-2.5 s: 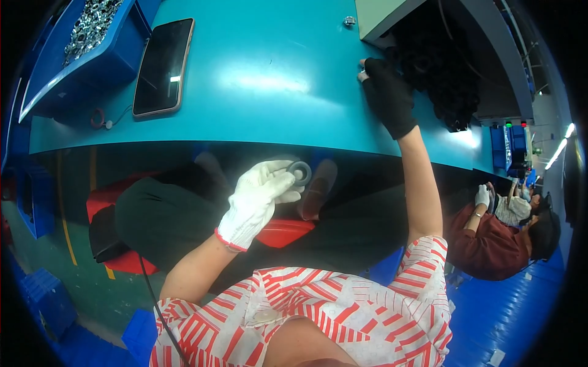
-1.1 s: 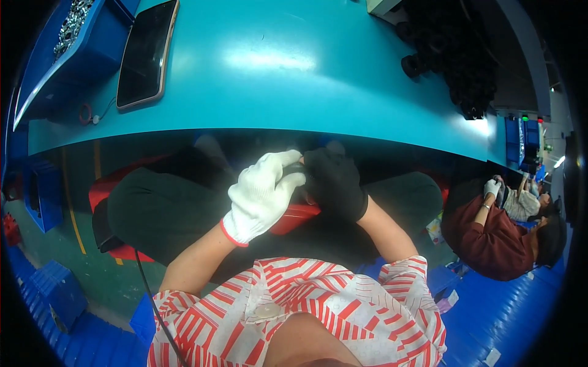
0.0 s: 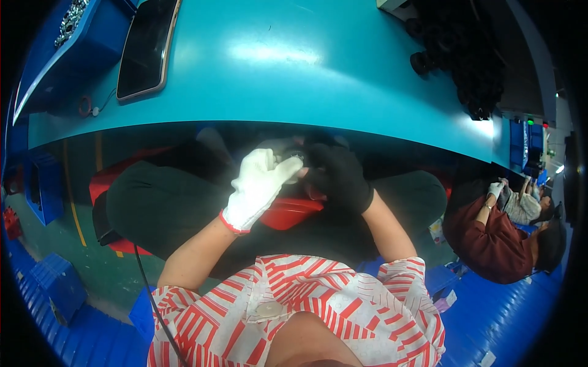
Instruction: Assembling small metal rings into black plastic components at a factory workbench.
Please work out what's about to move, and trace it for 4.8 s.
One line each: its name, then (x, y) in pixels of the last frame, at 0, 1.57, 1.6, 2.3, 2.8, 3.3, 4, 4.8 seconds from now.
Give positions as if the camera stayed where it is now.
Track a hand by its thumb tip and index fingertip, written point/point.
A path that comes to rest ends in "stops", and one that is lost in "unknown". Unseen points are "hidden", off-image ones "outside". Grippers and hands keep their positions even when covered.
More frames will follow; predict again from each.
black plastic ring: (293, 163) (291, 160) (292, 160) (296, 158) (298, 160) (295, 166) (299, 158) (308, 164)
left hand: (300, 163)/(297, 155) (295, 167)/(292, 154) (295, 167)/(293, 154) (297, 163)/(296, 142) (292, 167)/(292, 150) (293, 170)/(290, 160) (294, 157)/(298, 152) (315, 178)/(308, 148)
right hand: (303, 172)/(303, 148) (302, 172)/(302, 156) (301, 172)/(302, 156) (301, 170)/(310, 143) (299, 176)/(304, 149) (296, 181)/(302, 155) (299, 172)/(306, 148) (331, 152)/(306, 168)

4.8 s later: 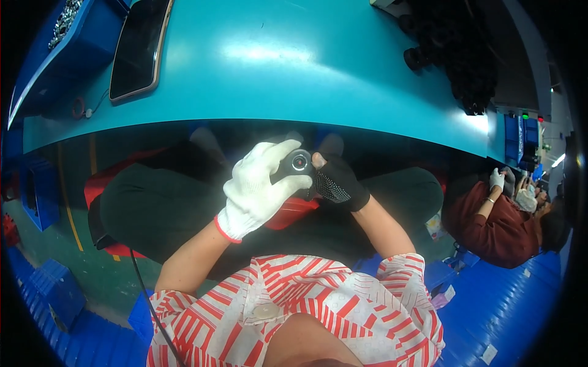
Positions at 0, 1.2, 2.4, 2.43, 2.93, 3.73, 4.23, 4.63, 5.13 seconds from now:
black plastic ring: (299, 163) (380, 49) (372, 9) stops
small metal ring: (300, 162) hidden hidden hidden hidden hidden (372, 8) stops
black plastic ring: hidden hidden (307, 157) (307, 157) (302, 159) (297, 152) (301, 154) (298, 153) (295, 150)
small metal ring: hidden outside outside outside outside outside (329, 80) (320, 79) (316, 142)
left hand: (306, 177)/(298, 147) (296, 170)/(289, 143) (297, 171)/(293, 146) (298, 171)/(295, 147) (300, 168)/(298, 145) (292, 160)/(292, 144) (292, 159)/(298, 138) (292, 157)/(293, 140) (287, 155)/(288, 139)
right hand: (321, 151)/(297, 168) (373, 72)/(377, 61) (310, 175)/(316, 157) (309, 176)/(315, 157) (363, 39)/(360, 27) (333, 2)/outside (342, 82)/(344, 73) (328, 94)/(334, 68) (331, 144)/(321, 128)

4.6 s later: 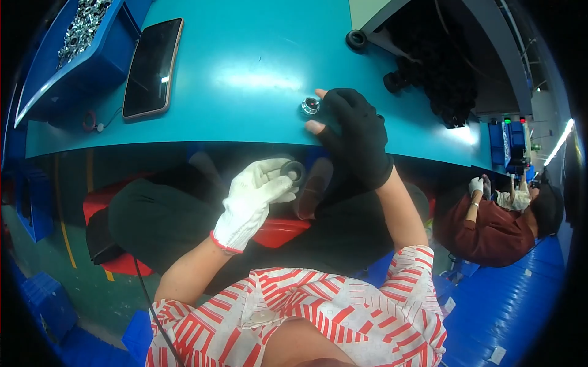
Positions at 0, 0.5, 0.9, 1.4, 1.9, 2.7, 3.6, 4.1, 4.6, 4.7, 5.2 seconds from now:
black plastic ring: (292, 172) (289, 170) (292, 174) (282, 177) (279, 179) (286, 184) (280, 174) (280, 180) (284, 180) (283, 179) (278, 187)
small metal ring: (311, 106) (308, 161) (299, 173) (285, 179) (282, 180) hidden (283, 172) (284, 175) (285, 178) stops
left hand: (287, 176)/(287, 161) (283, 174)/(282, 160) (285, 179)/(282, 164) (289, 186)/(281, 167) (285, 184)/(279, 166) (293, 188)/(290, 173) (282, 174)/(282, 164) (281, 184)/(278, 179) (288, 186)/(283, 167) (285, 186)/(280, 166) (285, 191)/(277, 194)
right hand: (317, 119)/(323, 95) (321, 162)/(312, 149) (310, 175)/(304, 167) (300, 181)/(297, 174) (295, 189)/(294, 180) (294, 190)/(294, 174) (299, 180)/(294, 170) (289, 192)/(289, 171) (289, 194)/(291, 170) (288, 193)/(291, 168) (285, 202)/(284, 178)

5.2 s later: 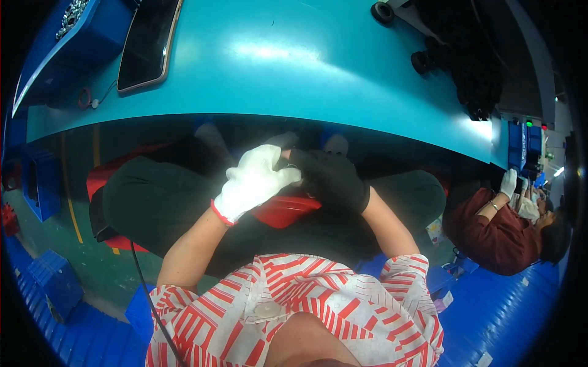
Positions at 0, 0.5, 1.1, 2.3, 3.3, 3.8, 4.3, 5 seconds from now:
black plastic ring: (288, 165) (296, 165) (302, 160) (306, 163) (312, 152) (306, 154) hidden hidden
small metal ring: (297, 160) (298, 164) (303, 160) (306, 162) (313, 152) (306, 155) hidden hidden
left hand: (296, 170)/(287, 173) (301, 169)/(293, 153) (307, 166)/(299, 158) (306, 166)/(302, 163) (302, 164)/(296, 137) (287, 157)/(281, 138) (264, 144)/(267, 135) (255, 165)/(263, 116)
right hand: (295, 182)/(295, 157) (298, 177)/(300, 151) (303, 179)/(303, 148) (313, 170)/(308, 148) (330, 136)/(308, 155) (320, 143)/(306, 158) (316, 175)/(310, 155) (357, 84)/(359, 74)

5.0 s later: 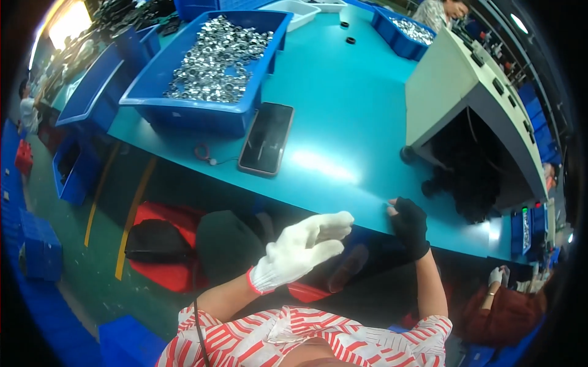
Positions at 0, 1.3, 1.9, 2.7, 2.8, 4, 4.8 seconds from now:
blue bin of metal rings: (213, 69) (213, 69) (213, 69) (213, 69) (213, 69) (213, 63) (203, 24)
left hand: (339, 244)/(347, 219) (195, 126)/(198, 107) (188, 132)/(190, 116) (150, 67)/(157, 59) (150, 60)/(158, 53) (142, 98)/(117, 84) (124, 94)/(118, 88)
right hand: (393, 208)/(395, 201) (309, 173)/(316, 167) (332, 179)/(334, 168) (339, 196)/(339, 176) (341, 198)/(340, 176) (272, 82)/(289, 78) (285, 70)/(295, 62)

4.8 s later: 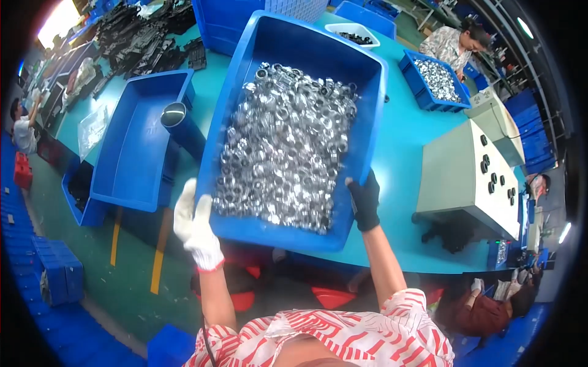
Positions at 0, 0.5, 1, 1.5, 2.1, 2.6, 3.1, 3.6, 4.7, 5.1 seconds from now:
blue bin of metal rings: (289, 138) (297, 136) (297, 147) stops
handful of metal rings: hidden hidden hidden hidden hidden (289, 153) (288, 143) (365, 158) (406, 183) (405, 192)
left hand: (212, 199)/(195, 185) (210, 184)/(195, 170) (210, 177)/(199, 166) (212, 163)/(205, 156) (270, 159)/(248, 148) (287, 147)/(270, 142) (274, 136)/(285, 135) (366, 139)/(365, 129) (402, 194)/(401, 177) (398, 185)/(397, 172)
right hand: (352, 181)/(357, 167) (351, 176)/(356, 162) (338, 184)/(345, 167) (335, 177)/(341, 169) (301, 149)/(317, 141) (295, 146)/(304, 142) (280, 138)/(286, 134) (360, 138)/(373, 129) (406, 194)/(408, 188) (394, 215)/(410, 204)

